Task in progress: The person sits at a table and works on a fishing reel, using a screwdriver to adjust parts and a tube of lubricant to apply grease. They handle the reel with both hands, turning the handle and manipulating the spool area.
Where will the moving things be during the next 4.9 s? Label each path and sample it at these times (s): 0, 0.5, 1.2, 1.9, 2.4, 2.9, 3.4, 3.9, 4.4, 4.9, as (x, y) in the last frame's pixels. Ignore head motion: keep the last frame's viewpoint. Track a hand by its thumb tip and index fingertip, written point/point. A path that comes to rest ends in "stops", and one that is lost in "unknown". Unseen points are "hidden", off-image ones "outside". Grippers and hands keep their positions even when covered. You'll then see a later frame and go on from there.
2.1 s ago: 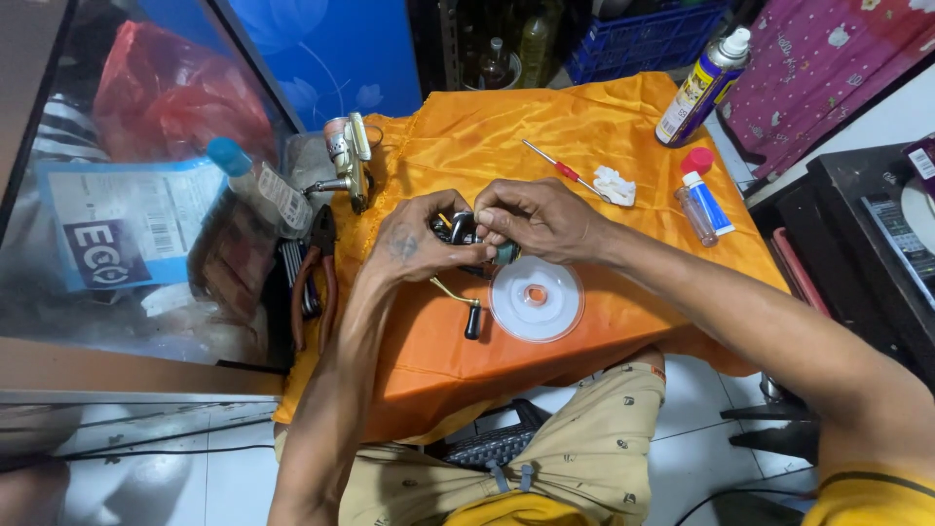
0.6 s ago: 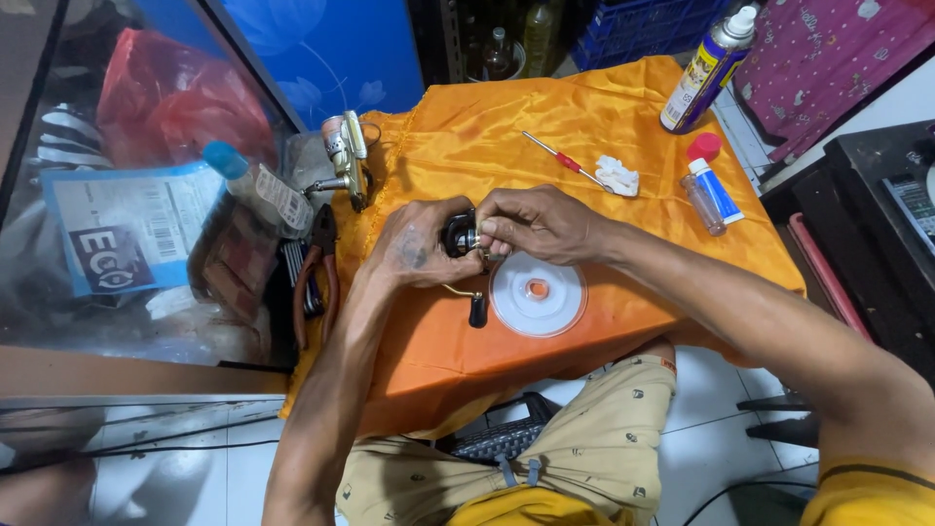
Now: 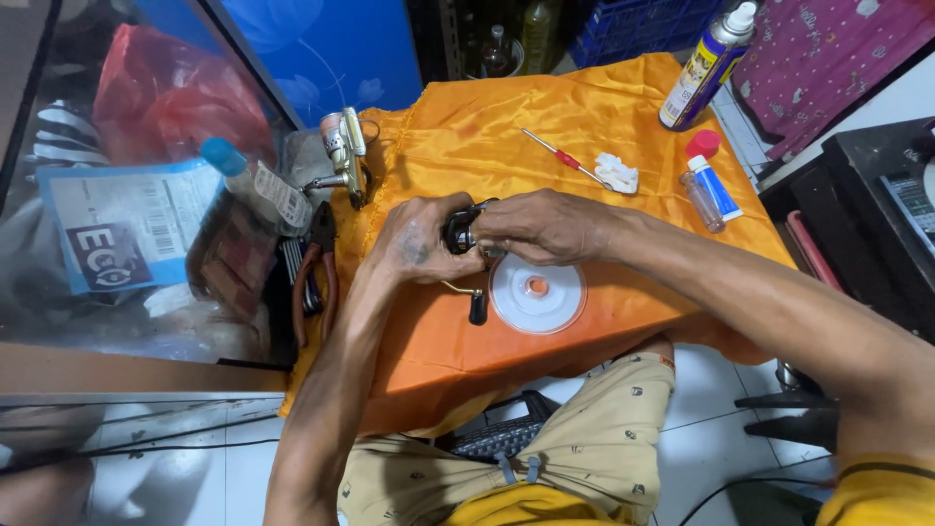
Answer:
black and gold fishing reel: (466, 234) (468, 231) (469, 233) (411, 193) (414, 200) (453, 215) (454, 212) (451, 212) (457, 230) (429, 246)
white plastic line spool: (536, 288) (536, 288) (536, 288) (536, 295) (489, 196) stops
blue and white grease tube: (714, 190) (714, 190) (714, 190) (714, 190) (714, 190) (714, 190) (714, 190) (649, 205) (589, 227) (584, 220)
translucent screwdriver handle: (701, 203) (701, 203) (701, 203) (701, 203) (701, 203) (701, 203) (664, 210) (631, 217) (559, 226) (561, 217)
left hand: (486, 260)/(473, 228) (489, 263)/(472, 225) (482, 249)/(470, 224) (379, 188)/(409, 167) (359, 189)/(420, 178) (403, 193)/(456, 186) (398, 194)/(446, 190) (405, 191)/(437, 184) (454, 218)/(454, 203) (430, 212)/(408, 168)
right hand: (495, 240)/(464, 237) (494, 241)/(473, 240) (509, 248)/(496, 254) (526, 341)/(527, 295) (479, 241)/(488, 182) (531, 211)/(530, 178) (640, 192)/(670, 149) (620, 228)/(639, 182) (551, 235)/(561, 193) (543, 227)/(564, 194)

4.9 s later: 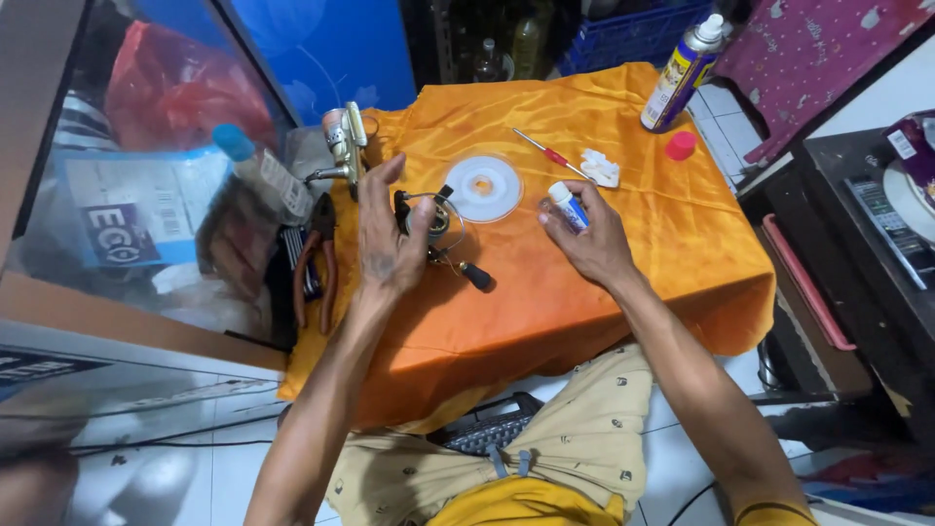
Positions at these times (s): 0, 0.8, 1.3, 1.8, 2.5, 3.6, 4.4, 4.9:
blue and white grease tube: (570, 207) (553, 151) (549, 148) (599, 137) (606, 144) (581, 181) (600, 195) (584, 202)
translucent screwdriver handle: (549, 210) (489, 201) (417, 195) (482, 231) (477, 234) (486, 228) (381, 233) (366, 258)
screwdriver shaft with red collar: (555, 156) (555, 156) (522, 137) (552, 130) (553, 154) (520, 193) (388, 198) (367, 238)
left hand: (427, 201)/(406, 161) (468, 191)/(476, 170) (415, 195)/(424, 161) (482, 237)/(492, 199) (476, 242)/(489, 203) (498, 224)/(507, 183) (396, 223)/(377, 182) (380, 251)/(362, 232)
right hand: (533, 221)/(552, 190) (525, 159)/(535, 150) (553, 163)/(559, 149) (553, 144)/(542, 115) (553, 165)/(544, 144) (501, 207)/(507, 188) (575, 213)/(584, 184) (573, 221)/(579, 191)

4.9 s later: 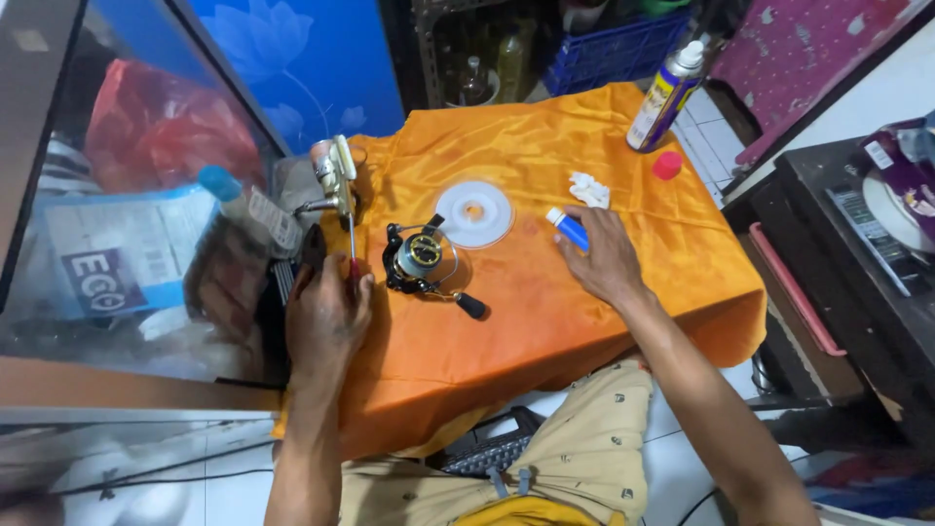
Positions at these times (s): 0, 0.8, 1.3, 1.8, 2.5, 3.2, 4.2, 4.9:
blue and white grease tube: (570, 229) (540, 251) (518, 293) (495, 312) (485, 308) (346, 263) (338, 272) (338, 272)
translucent screwdriver handle: (352, 289) (356, 312) stops
red spray can cap: (666, 165) (666, 165) (666, 165) (666, 165) (666, 165) (653, 174) (692, 46) (680, 48)
left hand: (367, 277)/(348, 258) (459, 313)/(457, 291) (522, 301)/(528, 262) (506, 328)/(488, 312) (497, 322)/(480, 298) (350, 274)/(329, 251) (610, 296)/(583, 278) (604, 300)/(584, 279)
right hand: (561, 240)/(565, 210) (527, 261)/(537, 226) (525, 309)/(517, 270) (508, 316)/(504, 299) (498, 306)/(493, 293) (647, 184)/(656, 161) (684, 51)/(691, 25) (688, 49)/(684, 27)

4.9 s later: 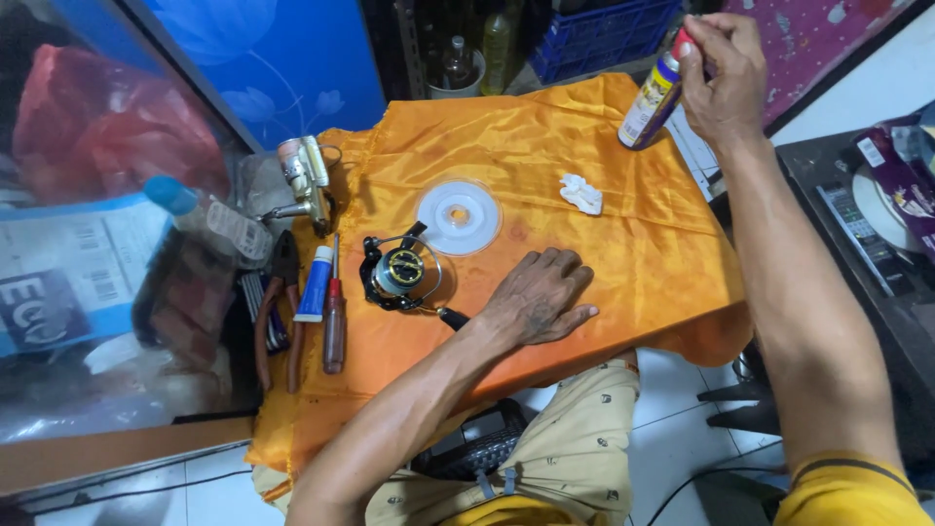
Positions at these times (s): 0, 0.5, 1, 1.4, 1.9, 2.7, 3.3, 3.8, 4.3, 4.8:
black and gold fishing reel: (399, 275) (399, 275) (399, 275) (399, 275) (399, 275) (417, 258) (448, 193) (472, 205) (458, 171) (475, 205)
white plastic line spool: (457, 218) (457, 218) (457, 218) (457, 218) (457, 218) (467, 222) (541, 252) (597, 256) stops
crumpled white tissue: (580, 194) (580, 194) (580, 194) (580, 194) (580, 194) (580, 194) (580, 194) (572, 186) (447, 208) (246, 284)
left hand: (598, 311)/(577, 286) (596, 310)/(579, 283) (594, 312)/(577, 283) (591, 312)/(577, 284) (598, 321)/(601, 282) (460, 284)/(408, 232) (411, 165)/(452, 158) (451, 160)/(485, 186) (452, 166)/(457, 173) (457, 170)/(466, 190)
right hand: (691, 43)/(689, 19) (683, 44)/(699, 15) (646, 64)/(690, 26) (647, 65)/(689, 32) (631, 106)/(737, 55) (469, 265)/(465, 209) (560, 294)/(562, 263) (570, 206)/(571, 168) (452, 209)/(422, 195) (253, 286)/(228, 281)

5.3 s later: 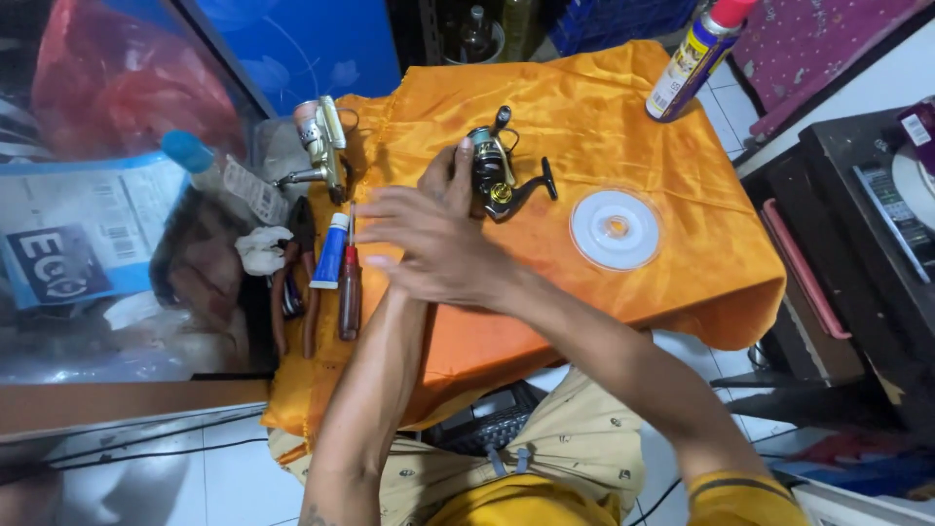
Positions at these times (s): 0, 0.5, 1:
white plastic line spool: (615, 229) (643, 207) (670, 194)
left hand: (475, 146)/(466, 149) (483, 156)/(459, 133) (479, 161)/(455, 133)
right hand: (376, 258)/(355, 241) (617, 231)/(630, 194) (644, 216)/(668, 171)

